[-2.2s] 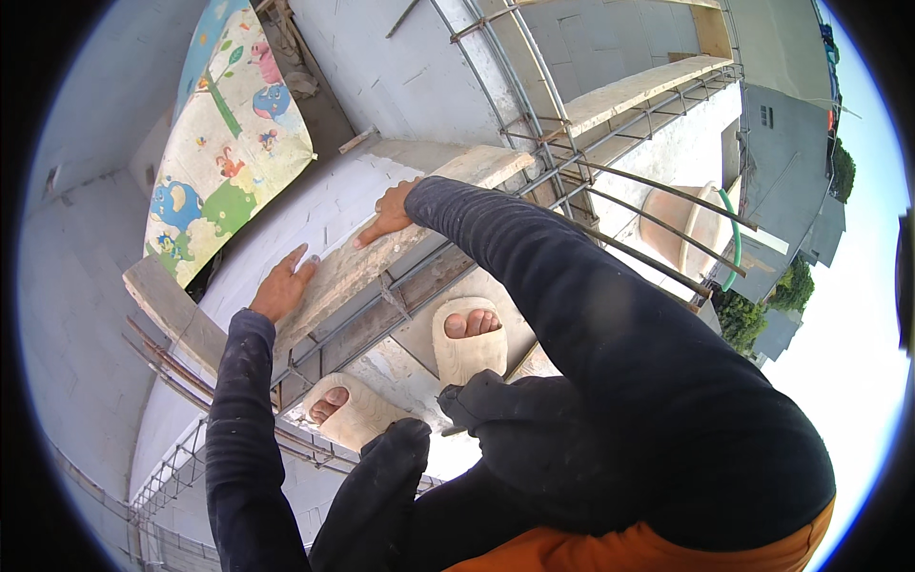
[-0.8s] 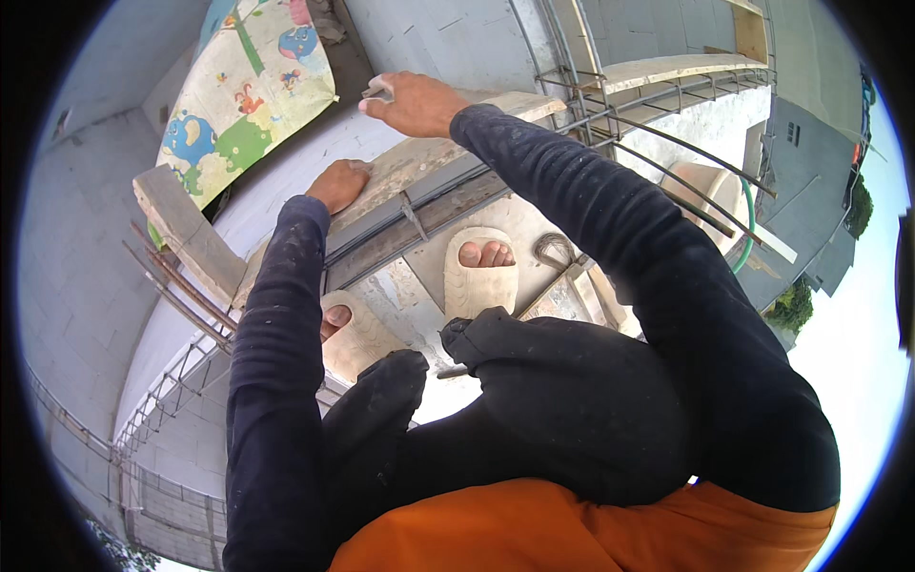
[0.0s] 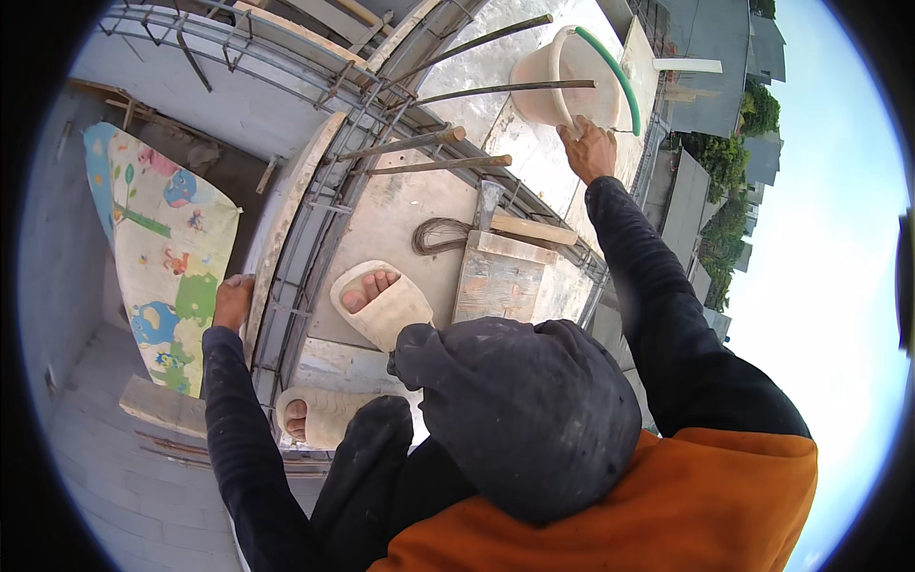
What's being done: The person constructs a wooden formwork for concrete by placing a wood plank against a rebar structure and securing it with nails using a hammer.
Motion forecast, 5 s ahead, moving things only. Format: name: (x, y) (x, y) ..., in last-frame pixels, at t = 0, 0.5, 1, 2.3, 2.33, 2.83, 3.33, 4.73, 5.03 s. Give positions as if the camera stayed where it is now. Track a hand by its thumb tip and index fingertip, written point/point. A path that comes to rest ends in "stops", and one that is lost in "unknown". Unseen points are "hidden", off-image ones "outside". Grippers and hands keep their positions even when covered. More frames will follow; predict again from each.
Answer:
hatchet-style hammer with wooden handle: (518, 223) (518, 223) (518, 223) (518, 223) (518, 223) (518, 223) (518, 223) (539, 211) (534, 225)
metal nail: hidden hidden hidden (207, 257) (209, 254) (258, 259) (257, 260) stops
left hand: (252, 277)/(254, 279) (246, 285)/(250, 284) (263, 275)/(265, 277) (269, 275)/(272, 263) (268, 273)/(271, 262) (268, 272)/(265, 268) (265, 262)/(262, 265) stops
right hand: (563, 130)/(577, 122) (564, 113)/(557, 118) (559, 101)/(559, 99) (201, 241)/(202, 230) (199, 238)/(202, 229) (249, 259)/(249, 252) (245, 259)/(244, 253) (549, 227)/(555, 202) (551, 253)/(555, 225)

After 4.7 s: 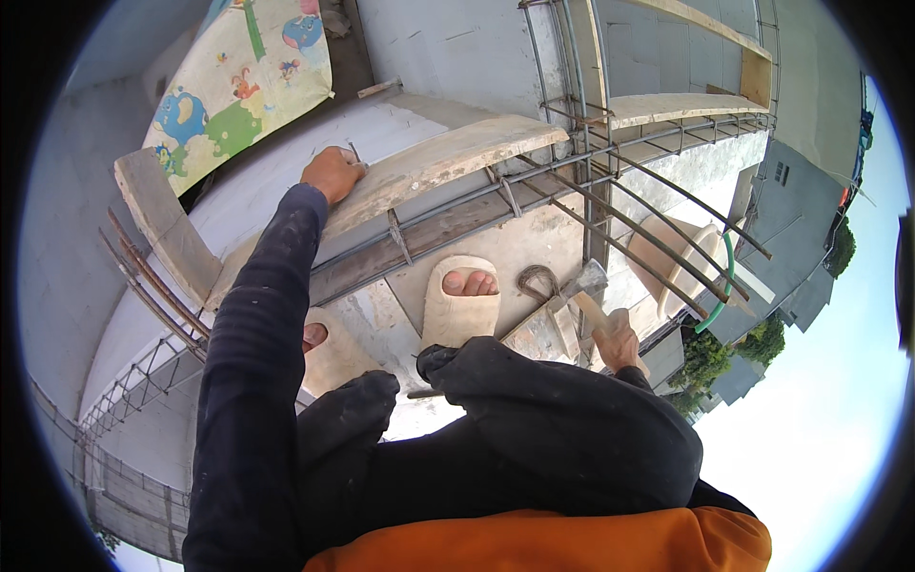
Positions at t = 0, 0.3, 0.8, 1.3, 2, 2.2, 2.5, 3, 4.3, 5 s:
hatchet-style hammer with wooden handle: (595, 313) (601, 327) (566, 254) (390, 124) (378, 134) (350, 65) (379, 135) (367, 117) (365, 133) (352, 36)
right hand: (598, 332)/(613, 317) (605, 357)/(617, 338) (580, 318)/(591, 267) (458, 182)/(450, 118) (432, 172)/(418, 130) (423, 144)/(413, 95) (436, 178)/(425, 133) (434, 162)/(420, 116) (431, 165)/(419, 125) (397, 113)/(379, 52)

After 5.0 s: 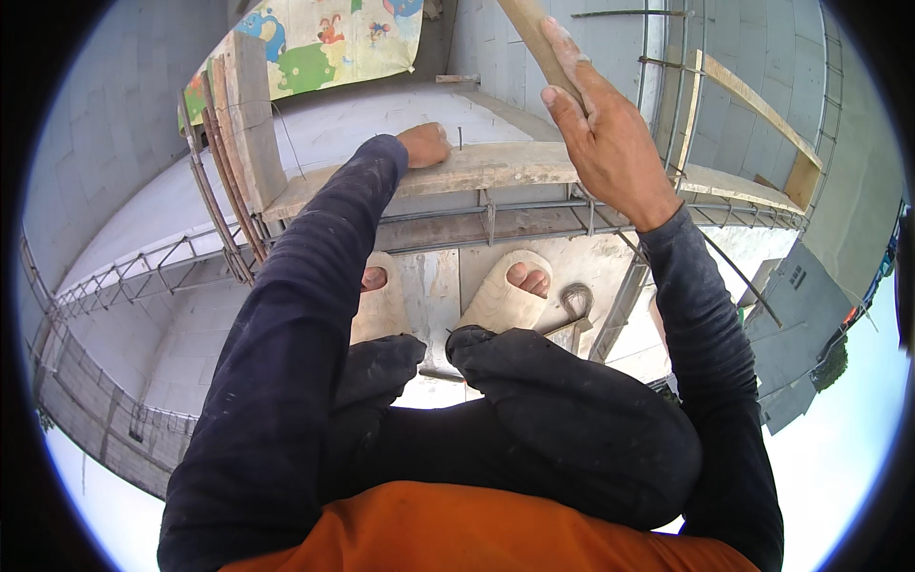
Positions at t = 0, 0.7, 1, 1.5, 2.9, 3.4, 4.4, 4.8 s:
hatchet-style hammer with wooden handle: (532, 31) (502, 139) (500, 28) (491, 68) (481, 148) (496, 149) (547, 307) (541, 304)
right hand: (544, 110)/(542, 54) (537, 163)/(530, 125) (525, 111)/(528, 70) (529, 138)/(521, 102) (525, 158)/(510, 127) (523, 169)/(518, 138) (536, 351)/(542, 350) (525, 340)/(530, 343)

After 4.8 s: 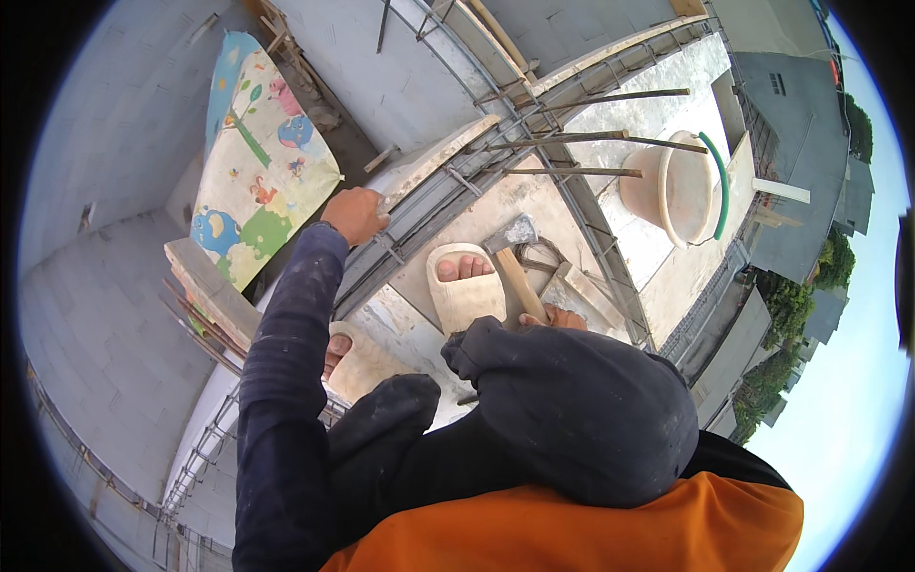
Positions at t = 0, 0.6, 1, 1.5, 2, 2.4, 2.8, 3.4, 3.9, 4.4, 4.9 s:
hatchet-style hammer with wooden handle: (519, 280) (527, 291) (531, 292) (570, 270) (328, 118) (412, 123) (403, 129) (397, 121) (397, 139) (342, 173) (332, 186)
left hand: (385, 220)/(375, 207) (399, 187)/(383, 195) (414, 177)/(398, 191) (407, 205)/(392, 214) (356, 263)/(336, 252) (353, 264)/(336, 252) (355, 257)/(338, 250) (319, 303)/(313, 277) (328, 285)/(312, 284) stops
right hand: (522, 320)/(540, 320) (522, 333)/(554, 327) (526, 333)/(564, 321) (582, 311)/(592, 302) (364, 122)/(371, 99) (411, 113)/(426, 101) (403, 119)/(416, 105) (409, 97)/(417, 84) (412, 116)/(420, 96) (378, 160)/(372, 145) (355, 179)/(352, 163)

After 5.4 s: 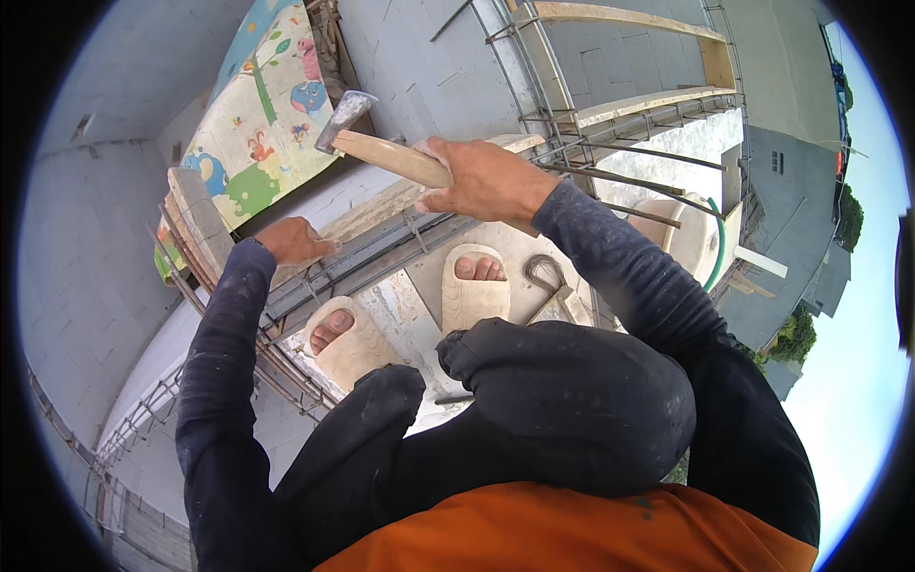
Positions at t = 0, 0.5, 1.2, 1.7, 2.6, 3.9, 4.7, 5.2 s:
hatchet-style hammer with wooden handle: (386, 153) (539, 313) (538, 327) stops
metal nail: hidden hidden hidden hidden hidden (685, 240) (522, 232) (485, 127)
left hand: (336, 247)/(303, 255) (372, 231)/(362, 206) (346, 225)/(346, 204) (342, 228)/(344, 206) (335, 230)/(332, 210) (364, 208)/(355, 202) (518, 230)/(514, 217) (490, 130)/(491, 131)
right hand: (433, 200)/(439, 155) (547, 352)/(557, 335) (685, 273)/(689, 264) (652, 238)/(649, 230) (639, 230)/(638, 232) (694, 255)/(682, 250) (541, 240)/(534, 249) (530, 344)/(550, 330)

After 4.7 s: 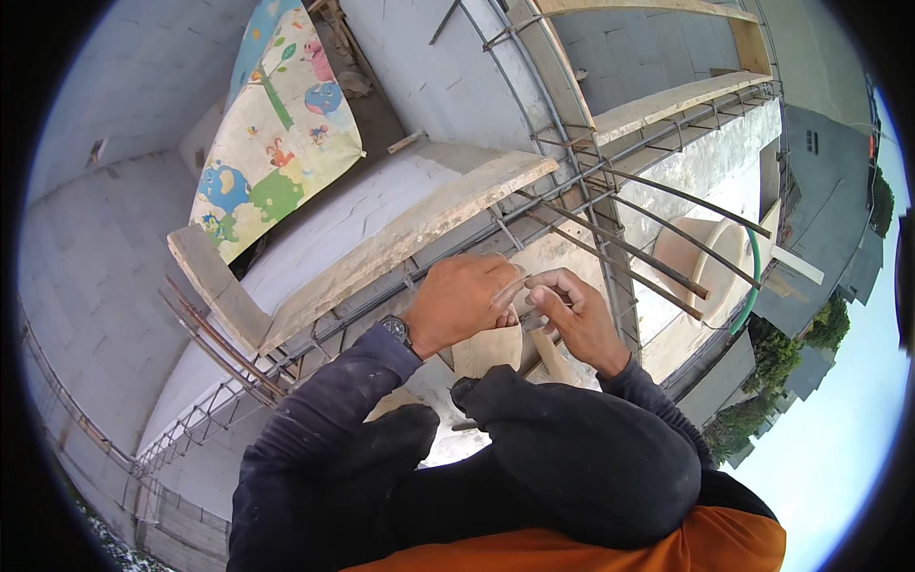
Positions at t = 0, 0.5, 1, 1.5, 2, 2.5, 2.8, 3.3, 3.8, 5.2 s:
hatchet-style hammer with wooden handle: (550, 357) (547, 356) (579, 361) (717, 298) (537, 109) (520, 118) (517, 118) (503, 86) (516, 108) (525, 141)
metal nail: (520, 285) (487, 139) (497, 144) stops
left hand: (513, 285)/(510, 268) (491, 146)/(493, 146) (497, 152)/(500, 150) (498, 152)/(502, 152) (501, 151)/(502, 153) (501, 149)/(502, 152) (501, 149)/(500, 155) (499, 152)/(498, 156) (501, 155)/(499, 158) (486, 201)/(459, 182)
right hand: (541, 293)/(536, 297) (543, 374)/(565, 357) (592, 397)/(593, 376) (732, 369)/(743, 325) (596, 168)/(588, 116) (559, 150)/(555, 130) (558, 152)/(555, 133) (555, 138)/(550, 118) (561, 148)/(557, 129) (564, 158)/(564, 142)

